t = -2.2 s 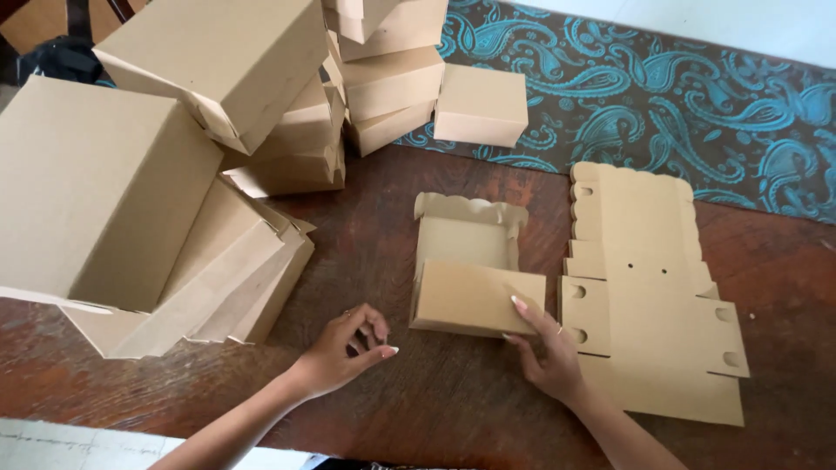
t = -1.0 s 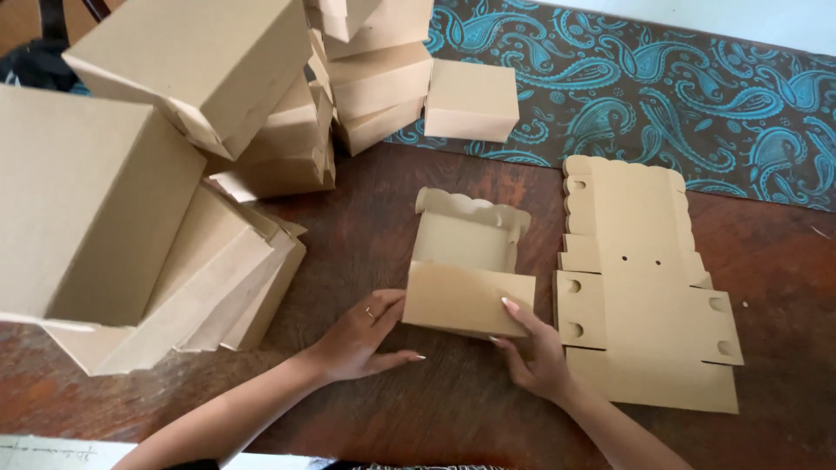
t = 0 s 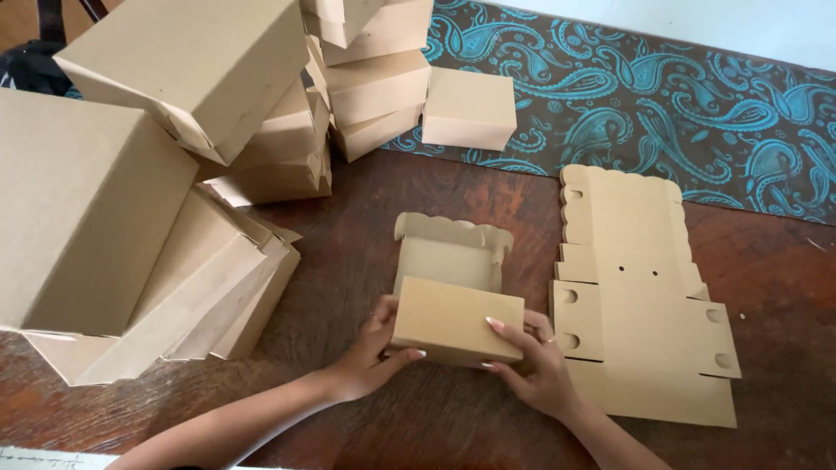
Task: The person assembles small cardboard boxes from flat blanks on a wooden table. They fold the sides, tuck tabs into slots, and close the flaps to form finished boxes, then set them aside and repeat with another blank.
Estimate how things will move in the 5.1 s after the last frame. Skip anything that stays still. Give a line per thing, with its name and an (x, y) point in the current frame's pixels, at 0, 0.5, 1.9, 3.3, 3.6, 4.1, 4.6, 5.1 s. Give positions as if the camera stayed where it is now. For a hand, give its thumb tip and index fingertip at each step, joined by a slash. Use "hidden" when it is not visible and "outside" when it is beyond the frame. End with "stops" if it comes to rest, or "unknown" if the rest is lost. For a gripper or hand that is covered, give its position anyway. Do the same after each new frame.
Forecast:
small scallop-edged cardboard box: (456, 291) (441, 297) (445, 301) (446, 294) (448, 294) (445, 307) (445, 306) (446, 294)
left hand: (419, 350)/(426, 313) (422, 378)/(420, 349) (417, 360)/(388, 328) (419, 354)/(433, 342) (422, 352)/(413, 338) (428, 385)/(432, 318) (423, 385)/(425, 316) (422, 368)/(421, 333)
right hand: (492, 362)/(497, 323) (532, 363)/(497, 319) (488, 359)/(497, 324) (489, 351)/(478, 345) (491, 349)/(485, 353) (497, 363)/(481, 363) (488, 350)/(474, 334) (484, 351)/(477, 337)

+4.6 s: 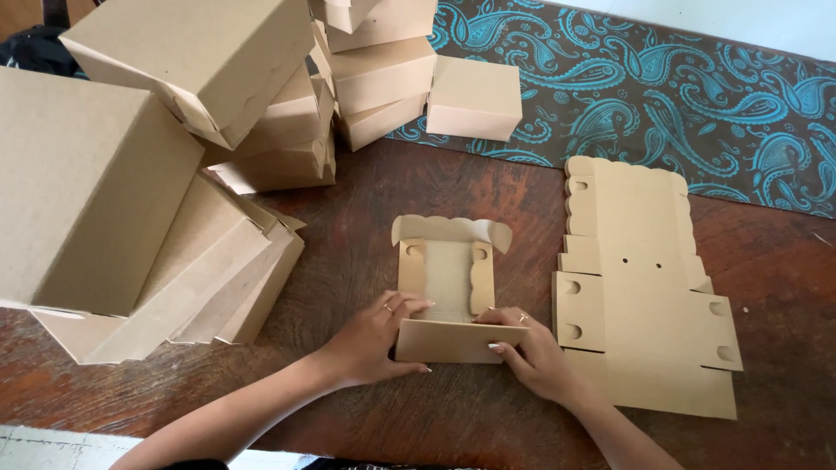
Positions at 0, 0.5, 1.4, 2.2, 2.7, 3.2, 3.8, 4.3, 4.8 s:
small scallop-edged cardboard box: (449, 295) (451, 284) (467, 297) (466, 310) (458, 300) (461, 306) (463, 320) (463, 292) (459, 295)
left hand: (426, 373)/(429, 305) (426, 356)/(425, 321) (424, 351)/(423, 326) (418, 362)/(423, 277) (419, 348)/(421, 286) (428, 361)/(420, 312) (433, 376)/(436, 302) (419, 318)/(397, 326) (418, 329)/(408, 283)
right hand: (492, 340)/(478, 324) (489, 341)/(482, 327) (525, 314)/(521, 335) (499, 317)/(491, 288) (478, 383)/(478, 291) (482, 359)/(482, 306) (496, 360)/(479, 317) (490, 317)/(497, 318) (487, 321)/(523, 291)

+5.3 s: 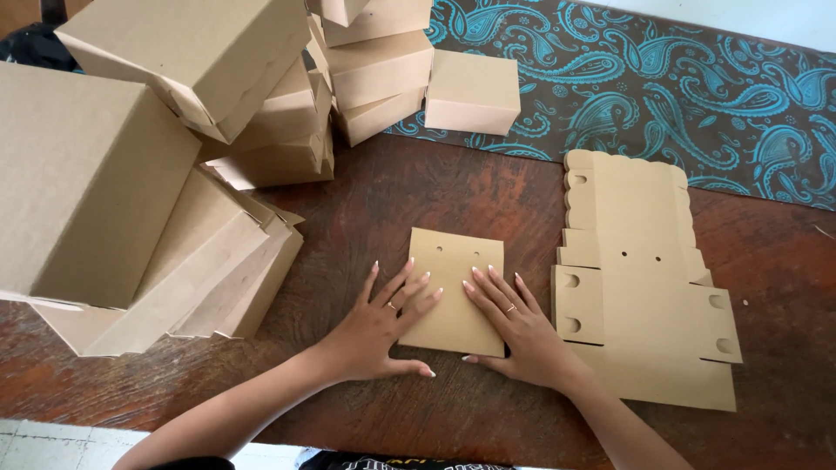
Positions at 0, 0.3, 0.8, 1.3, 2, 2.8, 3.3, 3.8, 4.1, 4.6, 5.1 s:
small scallop-edged cardboard box: (453, 291) (453, 291) (455, 298) (445, 314) (448, 315) (485, 294) (528, 178) (507, 191) (489, 227) (481, 205) (487, 207)
left hand: (432, 375)/(441, 294) (401, 342)/(439, 291) (410, 321)/(438, 302) (410, 321)/(435, 305) (418, 344)/(440, 319) (467, 261)/(436, 180) (440, 129)/(406, 57) (488, 137)/(477, 72) (479, 137)/(491, 104) (473, 144)/(470, 122) (509, 156)/(523, 113)
right hand: (463, 359)/(466, 285) (484, 347)/(467, 287) (486, 323)/(465, 302) (471, 340)/(455, 316) (478, 336)/(458, 311) (539, 258)/(564, 193) (596, 132)/(646, 81) (564, 137)/(598, 78) (503, 175)/(508, 131) (549, 157)/(531, 146) (577, 148)/(583, 163)

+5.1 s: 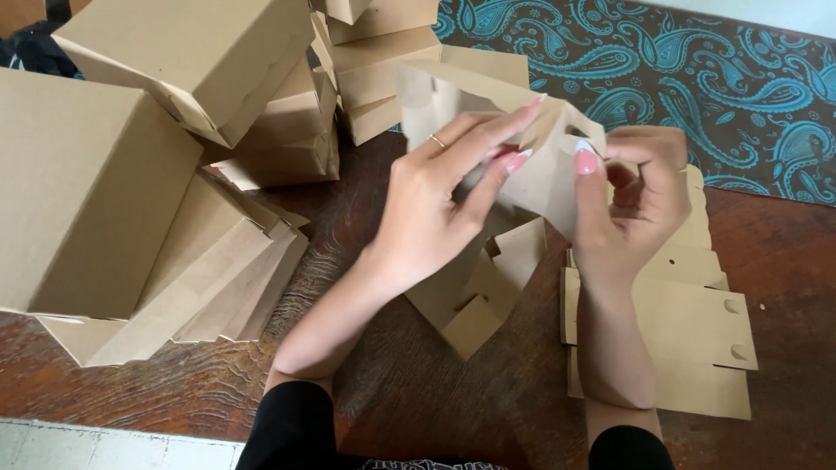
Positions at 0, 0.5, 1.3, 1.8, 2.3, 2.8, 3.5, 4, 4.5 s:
small scallop-edged cardboard box: (494, 209) (507, 211) (483, 193) (498, 200) (547, 194) (544, 202) (493, 204) (499, 216) (500, 222)
left hand: (517, 156)/(532, 112) (535, 161)/(542, 136) (538, 167)/(552, 131) (541, 171)/(563, 143) (469, 104)/(443, 119) (452, 105)/(436, 144) (472, 127)/(462, 152) (489, 146)/(473, 174) (504, 157)/(481, 174)
right hand: (589, 148)/(595, 163) (585, 152)/(594, 163) (571, 143)/(604, 113) (618, 125)/(623, 97) (721, 113)/(722, 93) (709, 108)/(712, 90) (578, 160)/(561, 153) (533, 173)/(536, 163) (540, 174)/(542, 161)

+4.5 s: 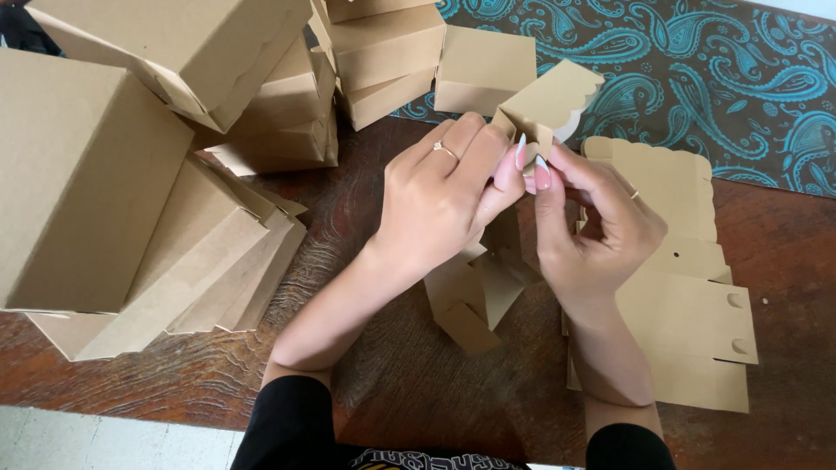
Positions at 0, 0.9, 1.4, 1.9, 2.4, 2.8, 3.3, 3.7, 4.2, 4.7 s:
small scallop-edged cardboard box: (509, 215) (513, 217) (512, 211) (512, 127) (524, 131) (539, 138) (539, 152) (527, 144) (517, 152) (510, 139)
left hand: (518, 147)/(492, 164) (564, 191)/(525, 140) (562, 181)/(544, 112) (408, 60)/(401, 26) (343, 48)/(347, 21) (530, 111)/(432, 5) (530, 163)/(540, 111) (476, 122)/(491, 115) (481, 114)/(515, 98) (549, 205)/(548, 92)
right hand: (552, 165)/(555, 150) (568, 177)/(571, 164) (560, 177)/(541, 154) (619, 176)/(729, 65) (581, 177)/(630, 119) (566, 185)/(598, 126) (565, 212)/(588, 131) (576, 183)/(603, 148) (620, 153)/(655, 189) (599, 142)/(607, 162)

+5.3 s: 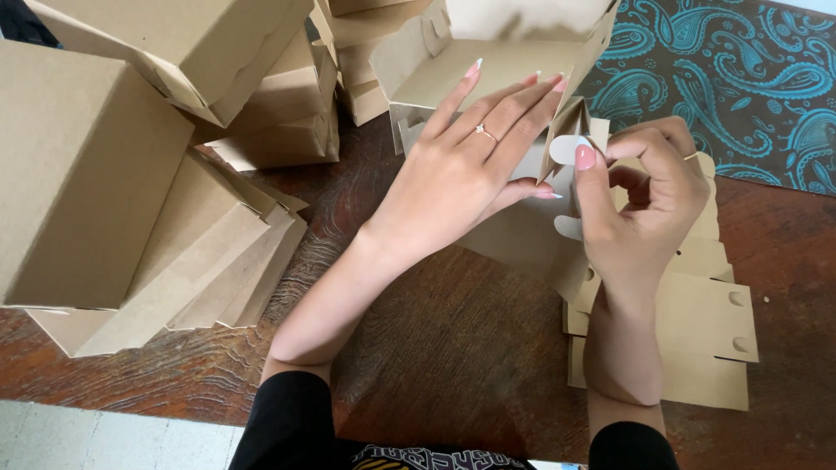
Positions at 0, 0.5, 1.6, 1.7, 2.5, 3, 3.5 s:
small scallop-edged cardboard box: (509, 137) (505, 131) (492, 124) (492, 123) (511, 106) stops
left hand: (559, 190)/(555, 94) (550, 185)/(562, 90) (549, 184)/(559, 89) (548, 191)/(563, 82) (529, 152)/(562, 100) stops
right hand: (588, 144)/(601, 170) (566, 152)/(583, 184) (564, 152)/(578, 180) (573, 145)/(586, 171) (594, 133)/(600, 159) (591, 131)/(597, 158) (582, 128)/(591, 161)

